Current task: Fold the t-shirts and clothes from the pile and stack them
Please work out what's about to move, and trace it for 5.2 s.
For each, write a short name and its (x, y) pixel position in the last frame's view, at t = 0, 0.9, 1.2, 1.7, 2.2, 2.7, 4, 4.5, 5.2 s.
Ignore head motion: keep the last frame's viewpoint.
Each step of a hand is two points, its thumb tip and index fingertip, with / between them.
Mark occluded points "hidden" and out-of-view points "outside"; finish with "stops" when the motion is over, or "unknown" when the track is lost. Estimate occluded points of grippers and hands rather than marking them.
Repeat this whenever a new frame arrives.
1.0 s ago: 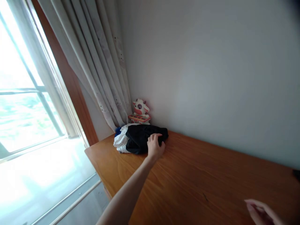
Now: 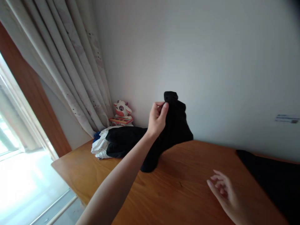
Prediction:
black t-shirt with white trim and red logo: (171, 129) (195, 184) (191, 192) (188, 183) (193, 179) (196, 181) (202, 189) (201, 190) (196, 169)
left hand: (167, 104)/(166, 106) (181, 169)/(174, 156) (189, 186)/(183, 165) (175, 160)/(174, 162) (167, 157)/(166, 155) (183, 186)/(178, 161) (189, 187)/(189, 181) (183, 174)/(184, 175) (170, 160)/(167, 153)
right hand: (210, 184)/(213, 172) (215, 189)/(213, 192) (206, 190)/(201, 176) (234, 179)/(225, 176) (229, 178)/(230, 179) (226, 182)/(230, 171) (213, 188)/(209, 179) (209, 192)/(201, 183) (230, 181)/(235, 177)

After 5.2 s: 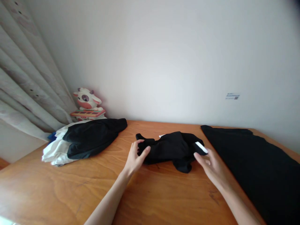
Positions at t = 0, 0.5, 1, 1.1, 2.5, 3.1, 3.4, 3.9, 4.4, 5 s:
black t-shirt with white trim and red logo: (171, 150) (169, 149) (168, 150) (167, 150) (176, 172) (174, 171) (180, 169) (172, 170) (169, 166) (172, 171)
left hand: (146, 148)/(143, 141) (142, 158)/(148, 149) (137, 155)/(139, 148) (143, 157)/(141, 151) (160, 156)/(162, 148) (165, 157)/(164, 156) (138, 141)/(138, 138) (147, 152)/(148, 143) (147, 153)/(151, 148) (161, 155)/(157, 160)
right hand: (197, 154)/(200, 149) (187, 161)/(189, 156) (195, 158)/(197, 154) (191, 159)/(196, 154) unknown

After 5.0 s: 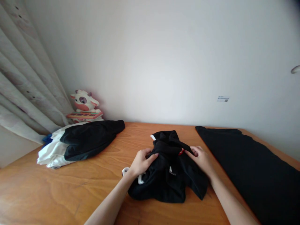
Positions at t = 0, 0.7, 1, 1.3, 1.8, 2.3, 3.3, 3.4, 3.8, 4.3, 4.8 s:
black t-shirt with white trim and red logo: (169, 169) (176, 170) (174, 167) (172, 168) (172, 171) (170, 169) (170, 162) (170, 164) (171, 165) (169, 162) (165, 162)
left hand: (158, 153)/(155, 158) (156, 148)/(157, 158) (151, 154)/(149, 148) (147, 158)/(148, 158) (143, 154)/(143, 149) (144, 145)/(145, 146) (150, 131)/(146, 126) (156, 142)/(155, 138) (156, 160)/(155, 154) (149, 157)/(151, 151) (141, 154)/(146, 151)
right hand: (186, 150)/(187, 150) (191, 148)/(188, 151) (185, 157)/(184, 150) (189, 153)/(188, 153) (197, 148)/(193, 149) (188, 154)/(188, 154) (185, 135)/(187, 127) (183, 144)/(184, 138) (187, 165)/(192, 163) (196, 148)/(199, 152) (192, 148)/(196, 151)

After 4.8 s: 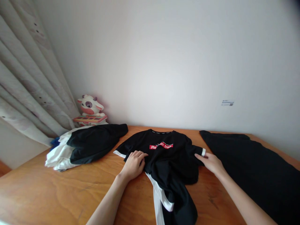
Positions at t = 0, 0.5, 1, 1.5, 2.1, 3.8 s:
left hand: (143, 159)/(148, 156) (143, 157)/(146, 155) (149, 174)/(151, 162) (151, 164)/(154, 164) (144, 150)/(149, 154) (150, 171)/(148, 154)
right hand: (195, 153)/(200, 157) (215, 149)/(217, 146) (184, 188)/(183, 177) (189, 169)/(186, 168) (178, 209)/(176, 177) (214, 162)/(201, 156)

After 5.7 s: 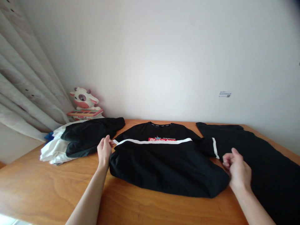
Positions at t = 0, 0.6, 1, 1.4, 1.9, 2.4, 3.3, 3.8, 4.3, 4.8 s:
black t-shirt with white trim and red logo: (166, 161) (165, 161) (165, 162) (166, 166) (166, 168) (166, 167) (165, 171) (164, 165) (165, 161) (164, 163)
left hand: (108, 135)/(111, 142) (125, 144)/(122, 143) (127, 140)/(124, 142) (140, 145)/(137, 150) (153, 162)/(154, 159) (161, 173)/(165, 166) (140, 155)/(139, 148) (131, 154)/(132, 148) (113, 141)/(109, 142) (111, 133)/(109, 134)
right hand: (230, 149)/(224, 159) (198, 155)/(198, 153) (201, 154)/(202, 160) (199, 154)/(199, 159) (179, 174)/(178, 167) (177, 172)/(179, 179) (184, 172)/(180, 172) (140, 144)/(141, 149) (142, 147)/(144, 155) (141, 148)/(142, 154)

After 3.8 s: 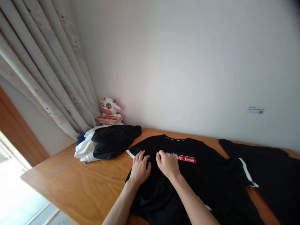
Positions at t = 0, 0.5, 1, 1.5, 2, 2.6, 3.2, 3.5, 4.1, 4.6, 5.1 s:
black t-shirt with white trim and red logo: (185, 182) (185, 178) (184, 180) (184, 180) (181, 177) (176, 174) (178, 174) (180, 176) (184, 177) (186, 177) (187, 177)
left hand: (149, 163)/(150, 157) (132, 147)/(128, 147) (131, 140)/(128, 140) (133, 148)/(129, 143) (131, 149)/(135, 147) (134, 152)/(133, 142) (145, 158)/(151, 145) (145, 164)/(152, 148) (146, 171)/(151, 164) (148, 163)/(151, 160) (161, 143)/(169, 141)
right hand: (159, 155)/(160, 160) (160, 158)/(162, 167) (159, 158)/(160, 166) (154, 164)/(157, 155) (156, 147)/(156, 146) (145, 145)/(149, 141) (154, 145)/(153, 142) (156, 146)/(162, 142) (164, 154)/(162, 152) stops

